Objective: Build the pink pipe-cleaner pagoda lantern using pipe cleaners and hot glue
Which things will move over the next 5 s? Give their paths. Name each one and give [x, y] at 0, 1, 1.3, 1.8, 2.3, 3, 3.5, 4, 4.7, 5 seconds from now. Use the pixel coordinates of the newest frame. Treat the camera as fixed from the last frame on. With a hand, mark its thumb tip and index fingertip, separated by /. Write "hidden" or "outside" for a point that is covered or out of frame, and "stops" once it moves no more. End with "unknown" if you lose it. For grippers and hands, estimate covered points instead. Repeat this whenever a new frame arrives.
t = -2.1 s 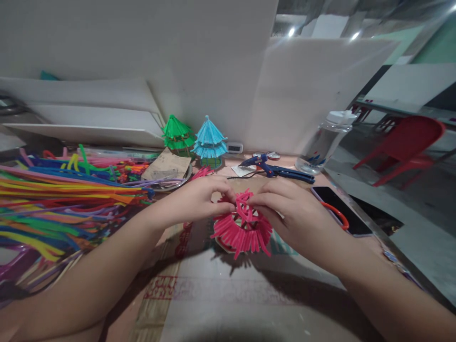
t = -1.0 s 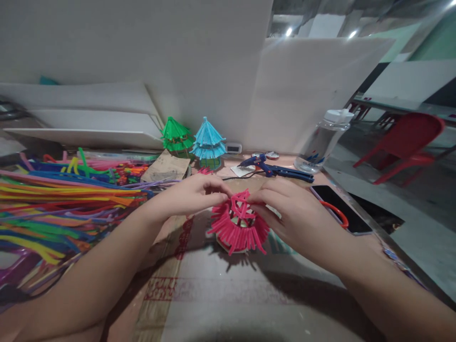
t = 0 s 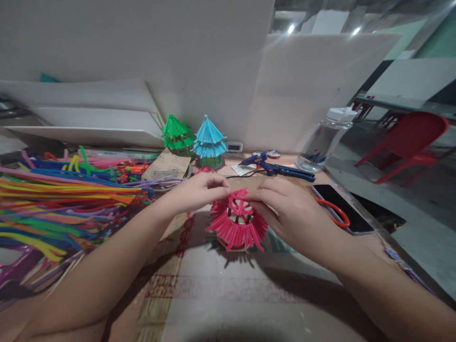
pink pipe-cleaner pagoda lantern: [238, 222] [240, 222] [239, 222] [239, 222] [232, 215] [232, 216] [230, 219] [229, 217] [235, 212] [243, 203]
left hand: [233, 192]/[228, 200] [232, 194]/[227, 201] [233, 193]/[227, 200] [234, 192]/[226, 199] [225, 175]/[223, 188] [200, 174]/[200, 174] [225, 232]/[219, 223] [225, 237]/[225, 228] [225, 243]/[231, 241] [223, 228]/[223, 224]
right hand: [254, 203]/[244, 202] [264, 205]/[259, 207] [262, 205]/[261, 211] [264, 200]/[258, 198] [265, 195]/[259, 193] [257, 202]/[249, 201] [242, 204]/[240, 199] [242, 202]/[241, 198] [246, 194]/[243, 195] [256, 187]/[254, 190]

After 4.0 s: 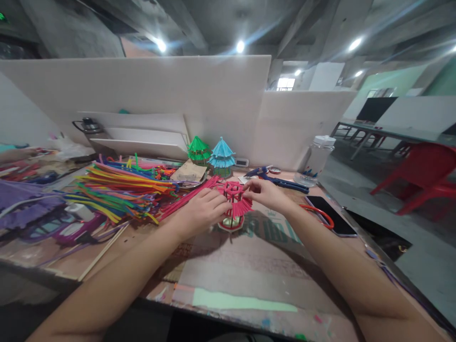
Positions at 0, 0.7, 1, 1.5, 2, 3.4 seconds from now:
pink pipe-cleaner pagoda lantern: [232, 205] [237, 203] [243, 197] stops
left hand: [229, 214]/[229, 209] [228, 217]/[232, 217] [227, 208]/[227, 206] [204, 181]/[208, 178] [205, 190]/[212, 184] [208, 190]/[215, 195]
right hand: [242, 194]/[242, 193] [245, 189]/[244, 192] [254, 186]/[252, 189] [268, 175]/[264, 178] [275, 174]/[270, 176] [267, 181]/[262, 182]

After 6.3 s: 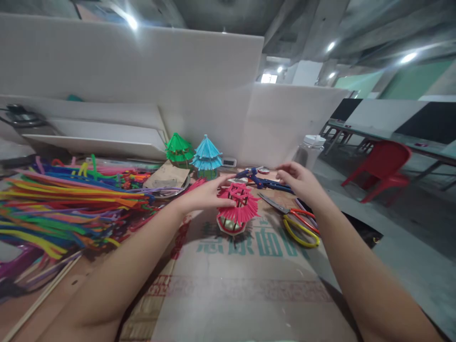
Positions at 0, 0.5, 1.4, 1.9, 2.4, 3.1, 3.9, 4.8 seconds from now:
pink pipe-cleaner pagoda lantern: [236, 208] [234, 206] [235, 207] [235, 206] [235, 206] [238, 209] [230, 219] [234, 220]
blue hot glue gun: [249, 175] [249, 175] [249, 175] [249, 175] [249, 175] [252, 172] [282, 155] [277, 171]
left hand: [237, 204]/[239, 175] [221, 195]/[221, 180] [223, 227]/[216, 234] [183, 177]/[175, 189] [227, 177]/[231, 177] [231, 196]/[239, 178] [219, 199]/[231, 177] [242, 212]/[242, 206]
right hand: [276, 171]/[276, 171] [261, 189]/[265, 202] [277, 184]/[279, 196] [274, 182]/[275, 192] [257, 179]/[260, 170] [251, 178]/[252, 175] [273, 167]/[271, 165] [276, 179]/[268, 184]

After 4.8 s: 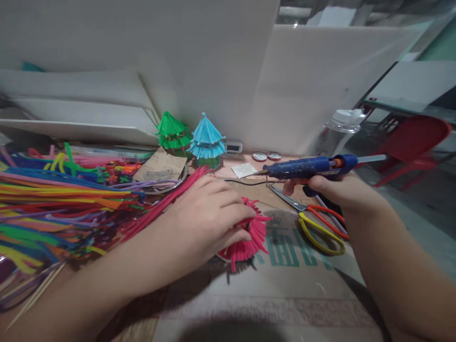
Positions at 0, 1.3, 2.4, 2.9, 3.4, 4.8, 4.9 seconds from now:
blue hot glue gun: [310, 170] [332, 173] [317, 184] [314, 189] [311, 195] [319, 200] [319, 199]
left hand: [253, 230]/[254, 219] [224, 242]/[247, 225] [232, 230]/[235, 242] [234, 217]/[228, 227] [235, 212]/[230, 215] stops
right hand: [306, 182]/[288, 183] [300, 198]/[288, 197] [290, 211]/[293, 206] unknown

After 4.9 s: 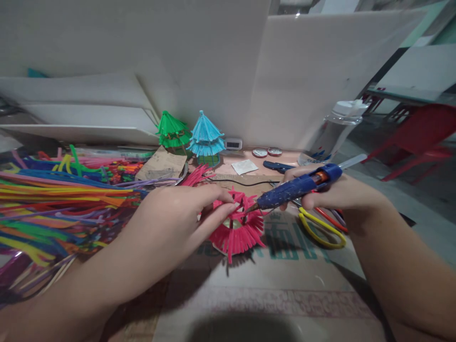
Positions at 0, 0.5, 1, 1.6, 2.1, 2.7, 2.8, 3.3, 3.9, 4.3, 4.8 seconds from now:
blue hot glue gun: [299, 187] [297, 189] [298, 190] [300, 190] [300, 187] [274, 154] [264, 153] [255, 164] [253, 177] [249, 170] [245, 153]
left hand: [228, 205]/[228, 207] [229, 206]/[229, 208] [229, 206]/[227, 210] [229, 207]/[228, 208] [228, 206]/[226, 208] [215, 213]/[221, 172] [218, 219]/[226, 179] [230, 230]/[239, 194] [239, 222]/[236, 194] stops
right hand: [304, 211]/[292, 205] [297, 214]/[290, 196] [296, 216]/[287, 194] [299, 216]/[287, 195] [301, 211]/[294, 195] [266, 162]/[268, 161] [259, 161]/[261, 160] [259, 169]/[260, 161] [267, 175]/[258, 171] [255, 175]/[250, 171] [240, 162]/[242, 159]

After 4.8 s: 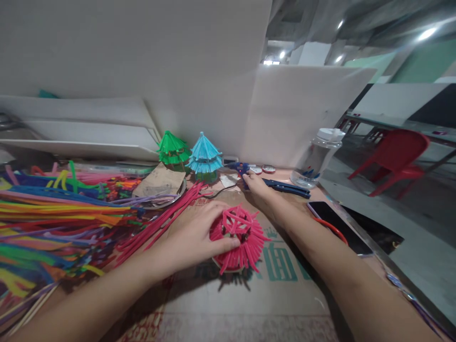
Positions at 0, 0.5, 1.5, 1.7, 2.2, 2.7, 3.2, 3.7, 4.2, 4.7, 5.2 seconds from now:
pink pipe-cleaner pagoda lantern: [237, 237] [236, 238] [237, 240] [237, 240] [237, 239] [237, 240] [237, 240] [238, 248] stops
blue hot glue gun: [241, 170] [243, 176] [244, 180] stops
left hand: [240, 242]/[237, 213] [239, 241]/[236, 213] [241, 243]/[237, 213] [241, 243]/[236, 213] [241, 243]/[236, 212] [240, 242]/[237, 211] [240, 242]/[237, 211] [233, 247]/[242, 216] [233, 252]/[239, 203] [235, 256]/[242, 214] [233, 204]/[235, 210]
right hand: [237, 179]/[238, 175] [246, 183]/[247, 178] [254, 225]/[250, 224] [258, 223]/[253, 223] [261, 224]/[255, 227] [273, 217]/[259, 222] [268, 223]/[254, 227] [269, 231]/[254, 233] [269, 233]/[251, 228] [263, 229]/[249, 225] [263, 222]/[258, 210]

